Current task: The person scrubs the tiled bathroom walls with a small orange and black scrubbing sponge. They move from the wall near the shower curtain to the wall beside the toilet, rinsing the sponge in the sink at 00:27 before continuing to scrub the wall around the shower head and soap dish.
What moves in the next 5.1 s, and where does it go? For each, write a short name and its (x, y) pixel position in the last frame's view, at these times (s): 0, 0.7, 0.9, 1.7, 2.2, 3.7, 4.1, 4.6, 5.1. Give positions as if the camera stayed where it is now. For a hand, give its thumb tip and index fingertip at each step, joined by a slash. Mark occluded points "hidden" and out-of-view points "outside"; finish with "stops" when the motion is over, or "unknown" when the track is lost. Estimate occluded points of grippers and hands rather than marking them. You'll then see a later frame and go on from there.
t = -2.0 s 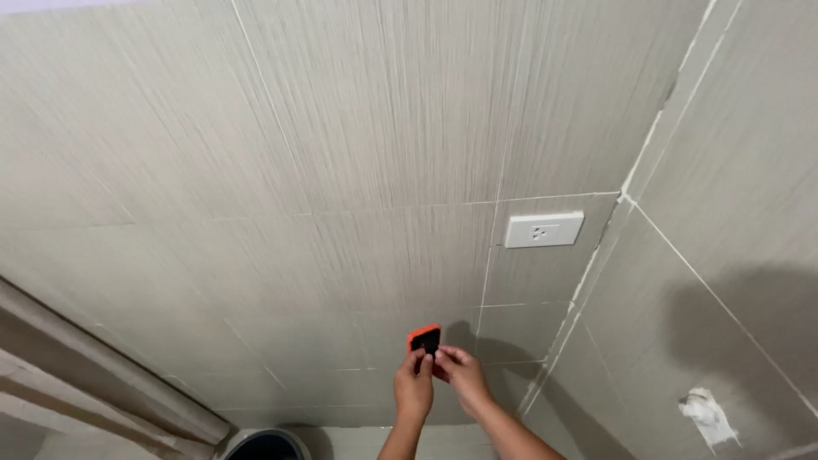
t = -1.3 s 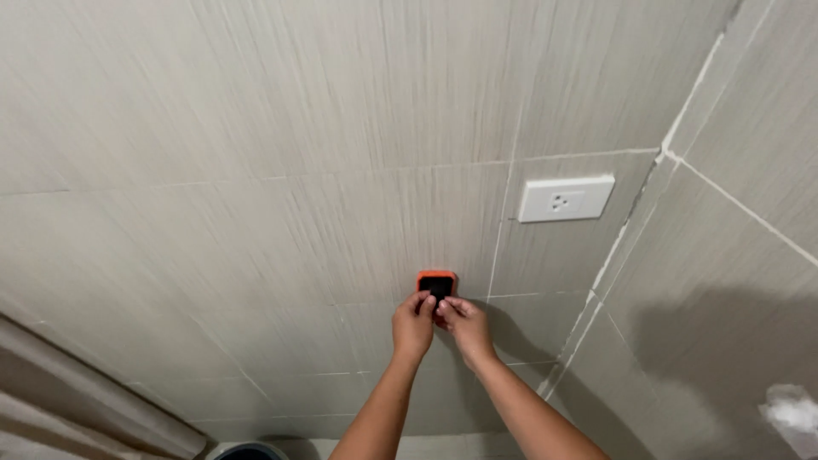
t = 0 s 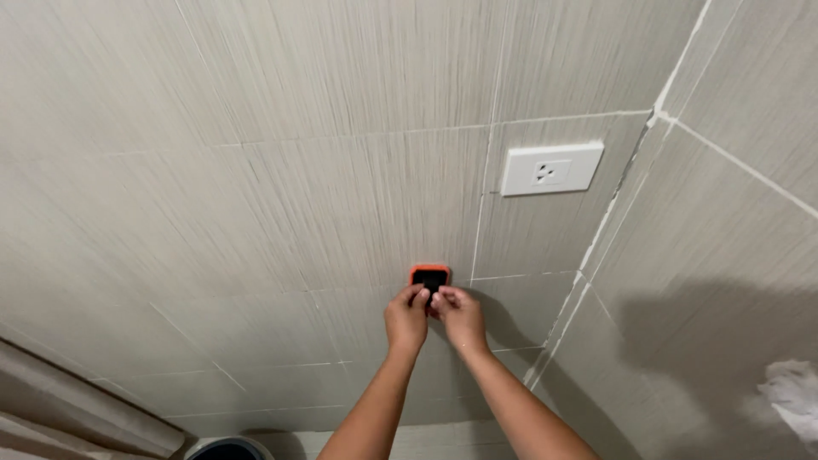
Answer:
orange and black scrubbing sponge: (429, 281) (459, 287) (474, 309) (467, 356) (429, 318) (413, 369) (411, 335) (406, 327) (401, 340)
left hand: (426, 291)/(425, 288) (461, 298)/(461, 294) (475, 320)/(475, 316) (464, 367)/(465, 364) (421, 329)/(423, 327) (407, 377)/(409, 371) (405, 343)/(405, 340) (406, 338)/(406, 334) (403, 350)/(406, 348)
right hand: (432, 295)/(435, 290) (467, 302)/(470, 298) (480, 325)/(484, 321) (472, 370)/(473, 370) (431, 334)/(435, 329) (416, 383)/(419, 385) (418, 346)/(417, 349) (414, 340)/(417, 339) (413, 352)/(413, 355)

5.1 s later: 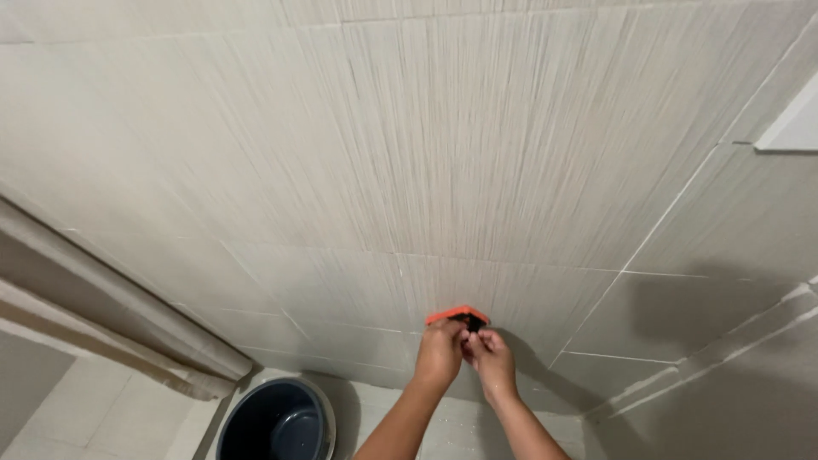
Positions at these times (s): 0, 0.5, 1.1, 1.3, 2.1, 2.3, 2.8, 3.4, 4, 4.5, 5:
orange and black scrubbing sponge: (460, 319) (451, 333) (461, 292) (472, 279) (458, 322) (451, 328) (456, 329) (440, 274) (432, 272) (427, 292) (420, 275)
left hand: (464, 332)/(467, 329) (457, 352)/(455, 356) (459, 304)/(460, 303) (471, 291)/(470, 290) (462, 334)/(462, 339) (455, 339)/(452, 352) (452, 339)/(448, 349) (437, 286)/(437, 288) (421, 282)/(423, 285) (423, 307)/(423, 313) (415, 285)/(409, 302)
right hand: (473, 333)/(472, 335) (464, 346)/(464, 348) (464, 304)/(466, 305) (477, 289)/(479, 291) (470, 335)/(472, 337) (464, 342)/(467, 345) (461, 340)/(463, 343) (447, 283)/(449, 284) (435, 276)/(441, 277) (442, 305)/(444, 305) (436, 286)/(436, 286)

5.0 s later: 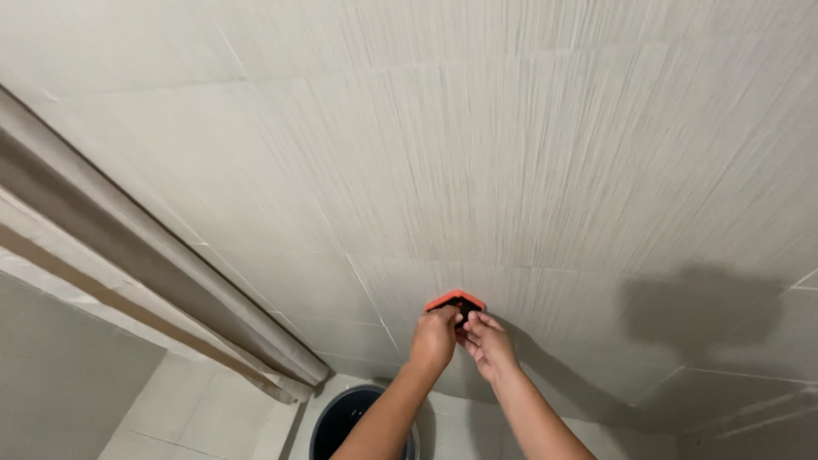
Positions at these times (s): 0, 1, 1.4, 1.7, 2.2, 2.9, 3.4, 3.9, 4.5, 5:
orange and black scrubbing sponge: (456, 305) (429, 309) (438, 323) (437, 334) (385, 282) (373, 280) (394, 296) (395, 285) (359, 250) (354, 282)
left hand: (454, 317)/(451, 334) (428, 327)/(433, 320) (439, 347)/(450, 340) (441, 355)/(439, 352) (375, 299)/(387, 300) (370, 299)/(374, 293) (392, 317)/(394, 312) (385, 305)/(395, 301) (355, 270)/(357, 264) (350, 301)/(353, 300)
right hand: (471, 314)/(470, 314) (446, 318)/(443, 318) (459, 331)/(456, 329) (451, 349)/(452, 340) (398, 293)/(402, 285) (384, 288)/(387, 285) (408, 303)/(406, 304) (409, 291)/(415, 290) (372, 260)/(377, 255) (367, 287)/(373, 288)

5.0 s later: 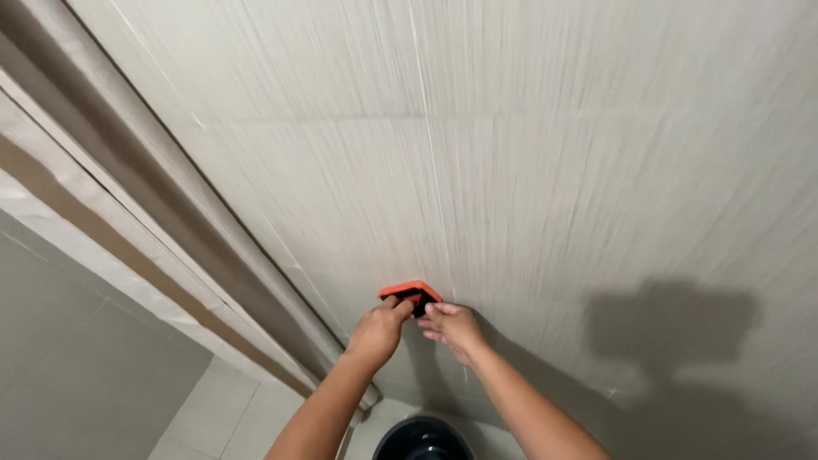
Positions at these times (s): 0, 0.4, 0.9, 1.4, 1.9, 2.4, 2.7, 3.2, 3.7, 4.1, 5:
orange and black scrubbing sponge: (412, 298) (427, 299) (434, 307) (391, 259) (376, 261) (396, 292) (387, 279) (333, 263) (348, 285) (346, 291) (239, 300)
left hand: (408, 317)/(410, 317) (419, 316)/(425, 316) (428, 327)/(432, 325) (382, 275)/(386, 278) (373, 275)/(374, 275) (393, 304)/(394, 306) (382, 294)/(384, 292) (321, 277)/(326, 275) (343, 296)/(348, 297) (339, 305)/(344, 314) (237, 329)/(248, 322)
right hand: (425, 303)/(429, 305) (441, 303)/(442, 305) (449, 313)/(448, 313) (404, 262)/(404, 262) (384, 270)/(388, 266) (407, 302)/(413, 301) (391, 290)/(395, 285) (335, 271)/(343, 267) (351, 302)/(358, 290) (350, 316)/(353, 307) (255, 334)/(263, 323)

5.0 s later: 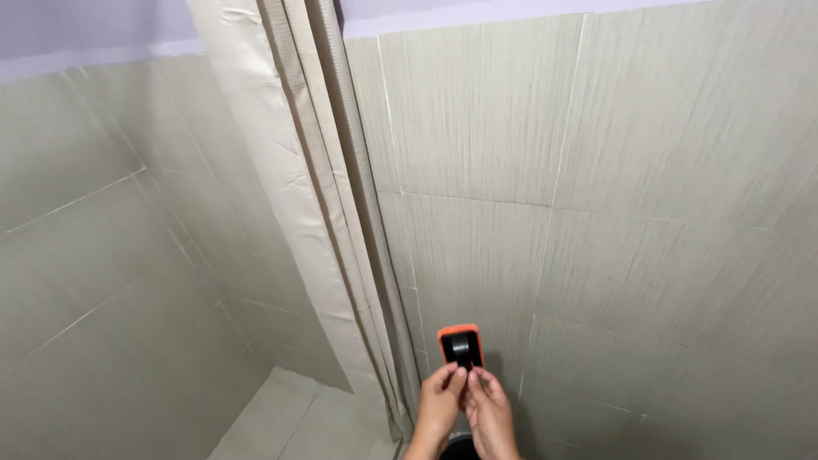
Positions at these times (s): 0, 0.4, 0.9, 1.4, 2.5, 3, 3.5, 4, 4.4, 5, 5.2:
orange and black scrubbing sponge: (461, 349) (436, 361) (360, 412) outside hidden hidden hidden hidden hidden hidden hidden
left hand: (464, 370)/(470, 366) (446, 386)/(441, 376) (375, 443)/(366, 426) outside unknown
right hand: (473, 376)/(473, 369) (455, 383)/(455, 378) (384, 417)/(374, 421) outside unknown

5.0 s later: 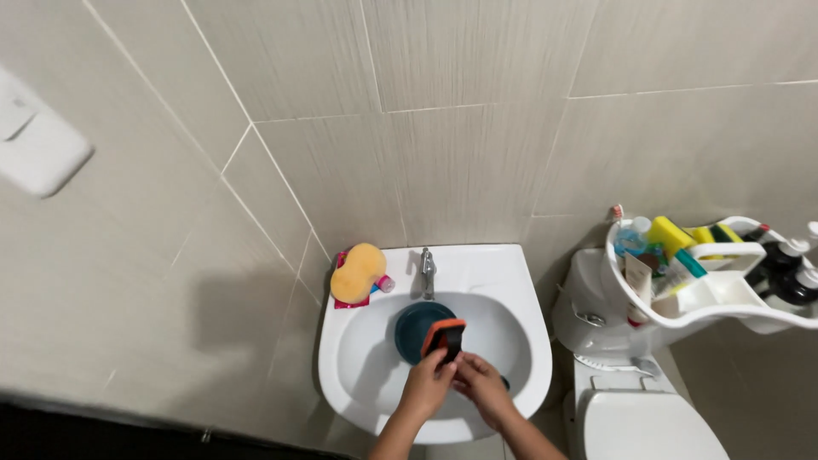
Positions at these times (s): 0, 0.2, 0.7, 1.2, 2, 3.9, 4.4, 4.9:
orange and black scrubbing sponge: (444, 340) (449, 336) (467, 352) (471, 386) (482, 392) hidden hidden (486, 367)
left hand: (453, 364)/(449, 351) (447, 356)/(445, 345) (457, 362)/(458, 361) (455, 399)/(462, 407) (475, 403)/(469, 403) unknown
right hand: (456, 359)/(453, 357) (455, 351)/(451, 353) (470, 357)/(466, 356) (466, 399)/(468, 389) (482, 400)/(476, 409) unknown

